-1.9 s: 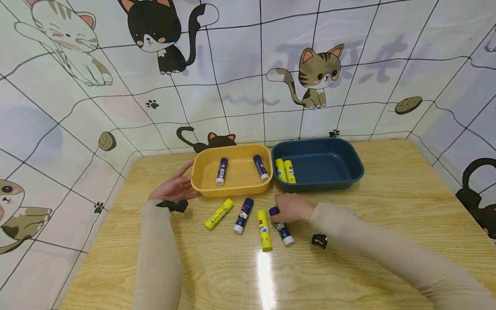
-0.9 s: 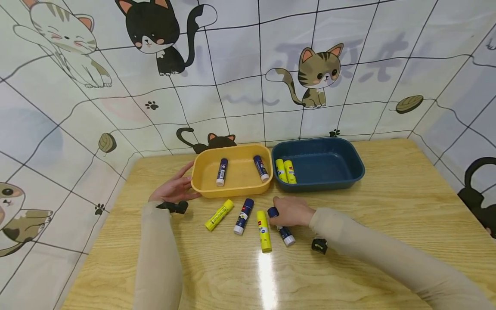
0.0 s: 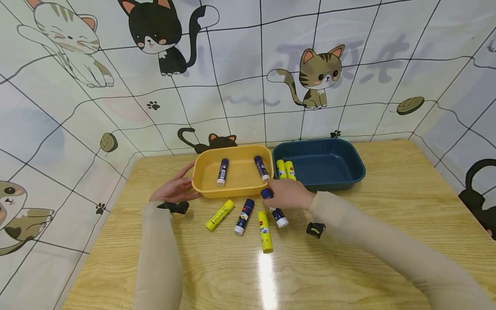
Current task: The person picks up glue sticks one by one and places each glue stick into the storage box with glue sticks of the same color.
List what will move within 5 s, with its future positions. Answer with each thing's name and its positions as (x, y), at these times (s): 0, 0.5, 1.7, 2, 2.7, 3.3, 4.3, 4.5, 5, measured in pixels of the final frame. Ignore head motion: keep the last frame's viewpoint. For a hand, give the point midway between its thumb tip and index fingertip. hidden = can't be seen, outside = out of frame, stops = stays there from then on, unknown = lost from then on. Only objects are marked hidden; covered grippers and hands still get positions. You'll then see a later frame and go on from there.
dark blue glue stick: (274, 208) (267, 193) (256, 167) (256, 167) (228, 176) stops
right hand: (269, 198) (264, 185) (256, 163) (256, 161) (254, 161) (254, 166) (265, 212) (265, 219) (263, 222)

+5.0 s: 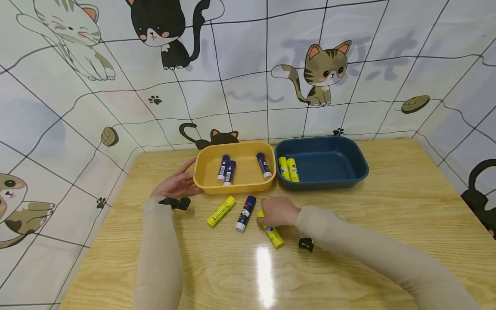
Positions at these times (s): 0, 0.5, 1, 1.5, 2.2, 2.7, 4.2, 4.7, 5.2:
yellow glue stick: (270, 229) (276, 229) (284, 222) (295, 211) (309, 190) (309, 172) (301, 169) stops
right hand: (265, 219) (271, 218) (280, 213) (292, 203) (306, 182) (308, 166) (302, 160) (289, 164) (277, 171)

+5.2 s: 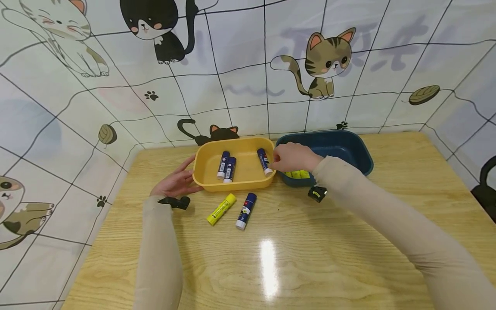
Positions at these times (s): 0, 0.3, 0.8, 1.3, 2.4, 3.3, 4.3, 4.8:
dark blue glue stick: (246, 211) (246, 211) (246, 211) (245, 212) (247, 214) (255, 216) (255, 198) (254, 168)
right hand: (278, 169) (271, 185) (259, 207) (253, 206) (253, 207) (255, 207) (254, 189) (255, 160)

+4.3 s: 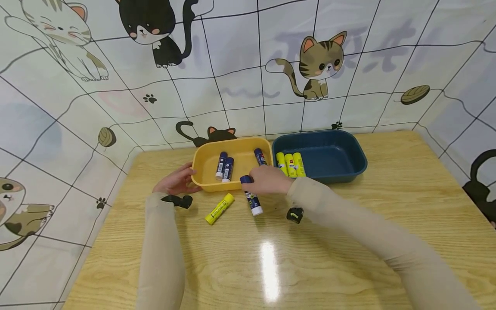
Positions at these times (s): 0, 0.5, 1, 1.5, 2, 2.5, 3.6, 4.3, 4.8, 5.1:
dark blue glue stick: (251, 195) (249, 166) (242, 159) (242, 164) (229, 166) stops
right hand: (252, 189) (252, 160) (252, 152) (255, 155) (254, 155) (249, 169) (234, 205) (223, 206) (218, 212) (219, 213)

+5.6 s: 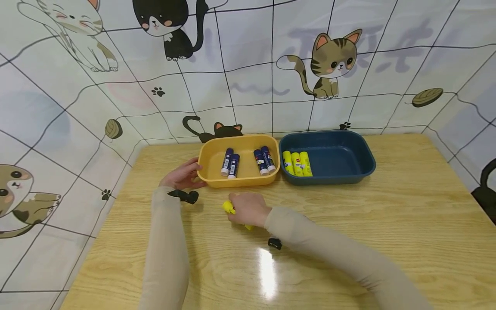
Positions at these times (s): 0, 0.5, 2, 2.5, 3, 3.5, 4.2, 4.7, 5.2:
yellow glue stick: (238, 215) (258, 207) (304, 164) (313, 159) (321, 155) (315, 161) stops
right hand: (235, 212) (253, 203) (302, 160) (313, 154) (322, 154) (316, 155) (317, 160) (319, 173) (321, 179)

